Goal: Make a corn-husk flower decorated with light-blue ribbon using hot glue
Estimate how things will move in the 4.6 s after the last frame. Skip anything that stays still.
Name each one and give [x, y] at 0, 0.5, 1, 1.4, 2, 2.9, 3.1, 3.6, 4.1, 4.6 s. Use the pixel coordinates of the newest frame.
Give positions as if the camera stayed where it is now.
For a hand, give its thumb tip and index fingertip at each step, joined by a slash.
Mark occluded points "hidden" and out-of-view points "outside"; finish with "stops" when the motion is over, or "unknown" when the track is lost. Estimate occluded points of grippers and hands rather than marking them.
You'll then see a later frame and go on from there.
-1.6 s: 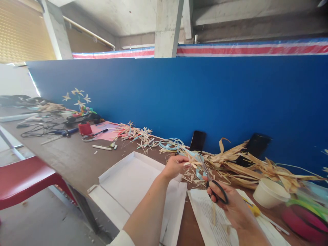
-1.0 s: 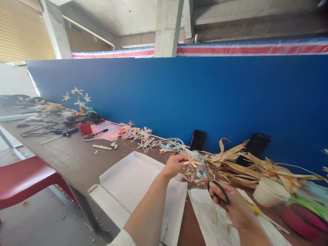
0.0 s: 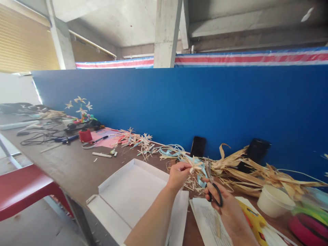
black-handled scissors: [212, 186] [206, 186] [208, 187] [208, 187] [214, 184] [212, 189] [212, 190] [212, 190] [213, 186] [236, 198]
small corn-husk flower: [195, 167] [200, 169] [201, 170] [202, 171] [198, 167] [199, 170] [199, 169] [198, 170] [198, 171] [204, 179]
left hand: [192, 168]/[192, 167] [197, 172]/[199, 172] [197, 173]/[200, 172] [197, 173]/[200, 172] [197, 169]/[198, 172] [198, 175]/[198, 176] [198, 175]/[198, 176] [199, 176]/[198, 176] [199, 175]/[198, 176] [203, 184]/[202, 183]
right hand: [208, 183]/[204, 178] [202, 181]/[200, 177] [203, 181]/[201, 177] [203, 182]/[201, 178] [209, 181]/[207, 177] [206, 184]/[203, 183] [206, 184]/[202, 182] [205, 184]/[202, 182] [208, 182]/[205, 179] [227, 197]/[224, 190]

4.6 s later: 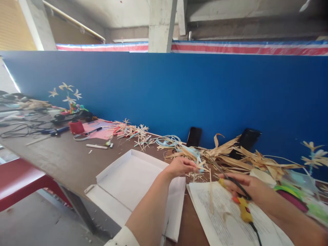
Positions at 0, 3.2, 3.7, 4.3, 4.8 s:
black-handled scissors: [231, 181] [241, 187] [237, 179] [232, 169] [210, 180]
small corn-husk flower: [201, 166] [202, 177] [201, 177] [195, 157] [194, 157]
left hand: [200, 170]/[199, 170] [199, 182]/[200, 181] [200, 182]/[200, 181] [194, 159]/[193, 160] [192, 157]/[191, 157]
right hand: [223, 180]/[219, 175] [241, 188]/[246, 183] unknown

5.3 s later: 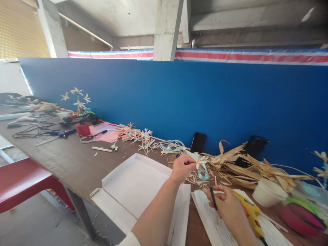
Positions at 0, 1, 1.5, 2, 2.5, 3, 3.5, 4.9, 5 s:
black-handled scissors: [212, 194] [207, 190] [197, 183] [193, 182] [190, 181] stops
small corn-husk flower: [200, 163] [199, 161] [190, 153] [192, 155] [191, 156] [203, 164] stops
left hand: [197, 165]/[196, 164] [194, 162]/[194, 162] [187, 157]/[187, 156] [189, 158]/[189, 157] [191, 158]/[190, 159] [203, 170]/[201, 163] [202, 167]/[201, 167] [205, 171]/[205, 168] [204, 169]/[204, 169]
right hand: [206, 193]/[211, 189] [202, 188]/[208, 186] [195, 183]/[201, 185] [188, 175]/[187, 178] [196, 165]/[203, 159] [202, 169]/[201, 166] [202, 170]/[199, 168] stops

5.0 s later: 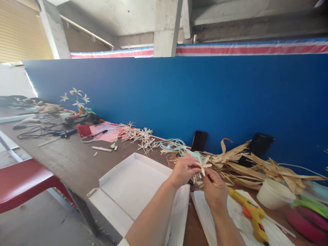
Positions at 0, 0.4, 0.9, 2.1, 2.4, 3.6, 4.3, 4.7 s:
left hand: [203, 170]/[203, 169] [194, 165]/[197, 165] [199, 168]/[199, 169] [196, 166]/[198, 167] [197, 166]/[198, 167] [204, 173]/[204, 168] [201, 170]/[203, 170] [200, 170]/[203, 171]
right hand: [203, 172]/[201, 168] [211, 169]/[208, 163] [206, 167]/[206, 167] [203, 168]/[205, 169] [202, 168]/[203, 170] [208, 168]/[208, 166] stops

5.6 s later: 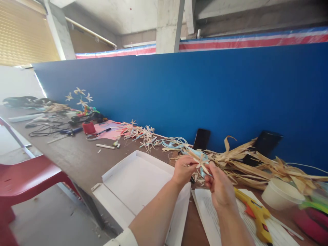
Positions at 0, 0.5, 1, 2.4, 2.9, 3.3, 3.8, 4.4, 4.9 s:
small corn-husk flower: [201, 163] [201, 163] [201, 162] [203, 167] [207, 171] [208, 172] [207, 173] [202, 164] [201, 164]
left hand: [199, 164]/[201, 164] [197, 164]/[200, 165] [197, 164]/[199, 164] [200, 168]/[201, 169] [205, 172]/[206, 174] [207, 173]/[206, 174] [206, 173]/[206, 174] [198, 165]/[198, 165] [199, 165]/[199, 165]
right hand: [211, 164]/[206, 165] [203, 167]/[204, 169] [204, 166]/[203, 169] [210, 164]/[209, 163] [211, 166]/[212, 166] [211, 166]/[213, 168] [212, 167]/[213, 169] [212, 166]/[211, 166] [206, 168]/[206, 166]

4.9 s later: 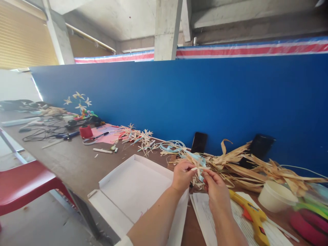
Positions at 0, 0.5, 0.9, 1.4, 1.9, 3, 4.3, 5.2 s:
black-handled scissors: [190, 183] [190, 183] [190, 183] [190, 183] [190, 183] [190, 183] [190, 183] [189, 173]
small corn-husk flower: [199, 168] [196, 166] [195, 165] [200, 171] [203, 169] [198, 177] [199, 170] [177, 161]
left hand: [197, 168]/[197, 169] [194, 167]/[195, 166] [195, 166]/[194, 166] [201, 171]/[199, 168] [194, 163]/[195, 163] [189, 161]/[192, 164] [200, 171]/[199, 168] [180, 153]/[179, 153]

